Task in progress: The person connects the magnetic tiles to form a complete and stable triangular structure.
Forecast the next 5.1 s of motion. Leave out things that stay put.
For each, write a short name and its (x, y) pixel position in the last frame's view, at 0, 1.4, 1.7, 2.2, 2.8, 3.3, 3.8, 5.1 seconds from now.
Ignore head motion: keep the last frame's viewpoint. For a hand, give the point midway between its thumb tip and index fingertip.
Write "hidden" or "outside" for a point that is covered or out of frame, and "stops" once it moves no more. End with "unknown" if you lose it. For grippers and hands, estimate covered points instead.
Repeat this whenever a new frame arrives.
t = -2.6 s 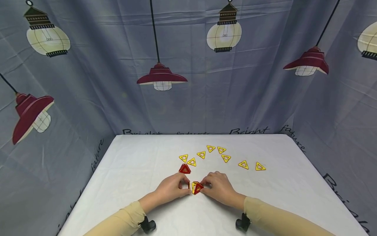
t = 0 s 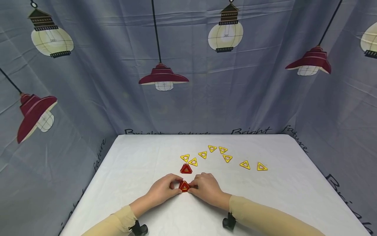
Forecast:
red and yellow magnetic tile pyramid: (184, 186) (162, 168) stops
left hand: (186, 186) (163, 169) (161, 167) (165, 159) (192, 163) (209, 172) (211, 172) (213, 161)
right hand: (192, 189) (171, 174) (172, 176) (195, 166) (223, 164) (231, 166) stops

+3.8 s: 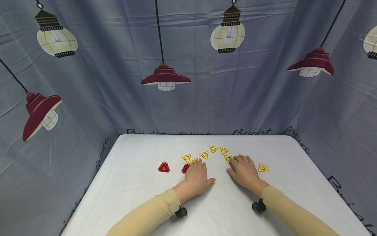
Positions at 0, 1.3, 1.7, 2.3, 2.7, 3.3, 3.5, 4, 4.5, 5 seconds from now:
yellow triangular magnetic tile: (204, 155) (204, 155) (205, 155) (205, 155) (211, 161) (211, 180) (207, 187) (200, 201) stops
left hand: (212, 172) (214, 161) unknown

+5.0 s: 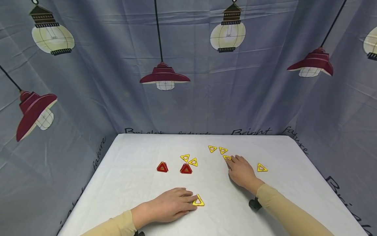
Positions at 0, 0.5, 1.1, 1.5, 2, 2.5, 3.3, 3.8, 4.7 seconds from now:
yellow triangular magnetic tile: (199, 201) (198, 200) (197, 199) (198, 197) (199, 193) (199, 194) (199, 194) (199, 194) hidden
yellow triangular magnetic tile: (227, 158) (228, 158) (225, 167) (224, 180) (220, 194) (220, 194) (218, 194) (215, 194) (210, 195)
left hand: (197, 210) (197, 208) (198, 206) (198, 206) (199, 201) stops
right hand: (233, 165) (233, 165) (230, 174) (228, 190) (224, 205) (221, 196) (218, 197) (215, 198) (210, 198)

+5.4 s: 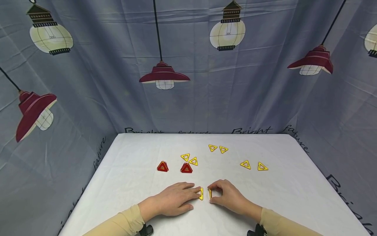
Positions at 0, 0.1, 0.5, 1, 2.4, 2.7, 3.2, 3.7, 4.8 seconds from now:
yellow triangular magnetic tile: (200, 193) (200, 193) (199, 193) (200, 194) (212, 192) (215, 192) (219, 191) stops
yellow triangular magnetic tile: (210, 193) (210, 194) (211, 193) (210, 193) (216, 192) (221, 191) stops
right hand: (211, 196) (211, 196) (212, 195) (211, 194) (218, 194) (224, 192) stops

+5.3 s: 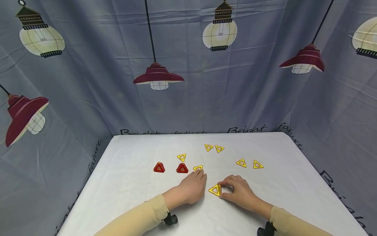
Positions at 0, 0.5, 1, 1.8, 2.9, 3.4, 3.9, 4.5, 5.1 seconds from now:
yellow triangular magnetic tile: (199, 169) (195, 180) (189, 186) (190, 186) (190, 186) (190, 186) (191, 186) (191, 186) (196, 187)
left hand: (209, 182) (203, 196) (201, 204) (198, 201) (195, 187) (195, 189) (195, 189) (196, 189) (201, 191)

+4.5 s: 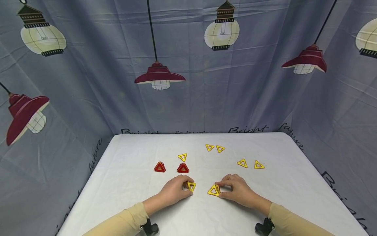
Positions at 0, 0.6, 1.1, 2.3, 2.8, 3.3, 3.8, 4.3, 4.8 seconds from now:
yellow triangular magnetic tile: (191, 186) (197, 188) (200, 187) (208, 184) stops
left hand: (197, 189) (202, 191) (205, 191) (212, 186) (213, 186) (212, 187) (212, 187) stops

